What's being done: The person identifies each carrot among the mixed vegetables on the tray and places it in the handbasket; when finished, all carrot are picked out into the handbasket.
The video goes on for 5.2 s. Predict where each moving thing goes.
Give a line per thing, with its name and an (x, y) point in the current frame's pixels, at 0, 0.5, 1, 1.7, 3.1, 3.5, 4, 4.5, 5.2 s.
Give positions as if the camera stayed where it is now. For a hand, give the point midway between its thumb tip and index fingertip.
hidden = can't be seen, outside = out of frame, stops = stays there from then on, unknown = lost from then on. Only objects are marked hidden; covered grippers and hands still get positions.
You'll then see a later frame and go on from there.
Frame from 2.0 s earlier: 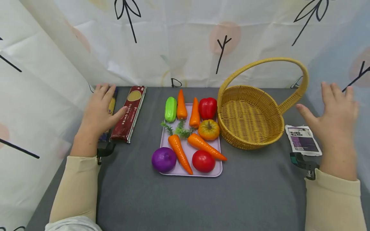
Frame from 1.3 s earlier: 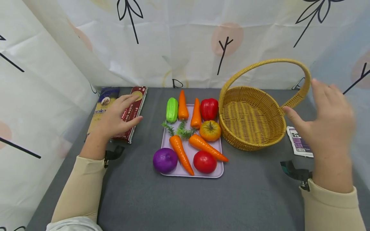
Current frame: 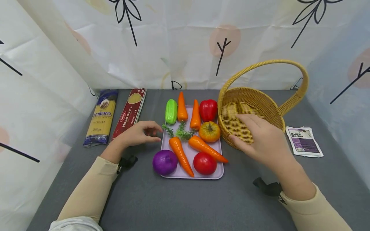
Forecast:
orange toy carrot: (205, 148) (205, 148) (204, 147) (203, 143) (237, 116) (255, 109) (270, 104) (271, 101) (260, 107)
right hand: (234, 127) (219, 148) (214, 155) (213, 153) (249, 132) (268, 127) (281, 120) (281, 116) (265, 117)

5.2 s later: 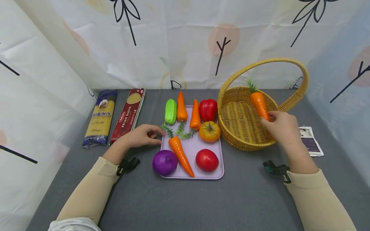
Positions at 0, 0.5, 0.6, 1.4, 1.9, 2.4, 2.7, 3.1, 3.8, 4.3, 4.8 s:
orange toy carrot: (260, 106) (257, 112) (256, 114) (257, 118) stops
right hand: (265, 116) (263, 123) (262, 125) (263, 123) (264, 114) (267, 112) (266, 113) (257, 119) (231, 122) (200, 138) (180, 150)

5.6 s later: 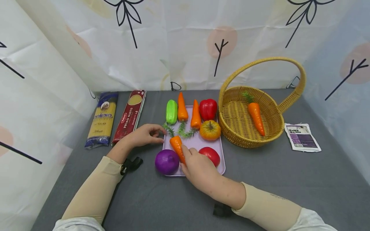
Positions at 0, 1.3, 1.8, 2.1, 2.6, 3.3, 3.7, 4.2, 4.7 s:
orange toy carrot: (180, 152) (184, 136) (200, 120) (218, 110) (249, 97) (274, 93) (272, 93) (255, 98) (246, 109)
right hand: (180, 156) (191, 147) (208, 133) (227, 121) (259, 110) (286, 108) (281, 105) (262, 107) (251, 115)

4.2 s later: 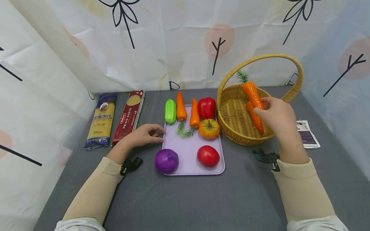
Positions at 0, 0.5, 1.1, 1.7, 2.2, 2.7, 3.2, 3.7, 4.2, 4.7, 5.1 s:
orange toy carrot: (253, 96) (244, 107) (243, 113) stops
orange toy carrot: (194, 115) (194, 115) (194, 115) (194, 115) (194, 115) (194, 115) (194, 115) (194, 115) (194, 114) (190, 116) (188, 120)
right hand: (260, 104) (250, 113) (247, 119) (250, 107) (241, 102) (221, 94) (201, 96) (185, 110) (186, 115) (183, 125) (179, 130)

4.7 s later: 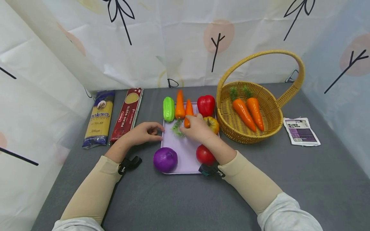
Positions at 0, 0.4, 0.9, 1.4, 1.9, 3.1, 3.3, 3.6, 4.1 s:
orange toy carrot: (189, 114) (187, 118) (186, 121) (184, 113) (182, 105) (241, 82) (252, 81) (268, 81) (280, 84)
right hand: (182, 124) (178, 128) (176, 129) (176, 123) (182, 119) (247, 88) (258, 88) (276, 88) (286, 89)

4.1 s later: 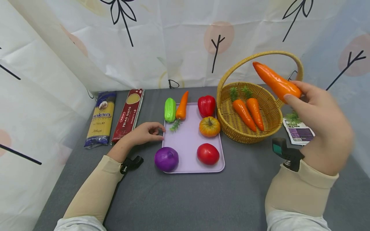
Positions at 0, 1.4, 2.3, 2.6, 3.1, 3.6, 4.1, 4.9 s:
orange toy carrot: (279, 84) (239, 110) stops
right hand: (285, 88) (246, 114) (247, 114) (246, 102) (247, 87) (226, 89) (197, 95) (177, 108)

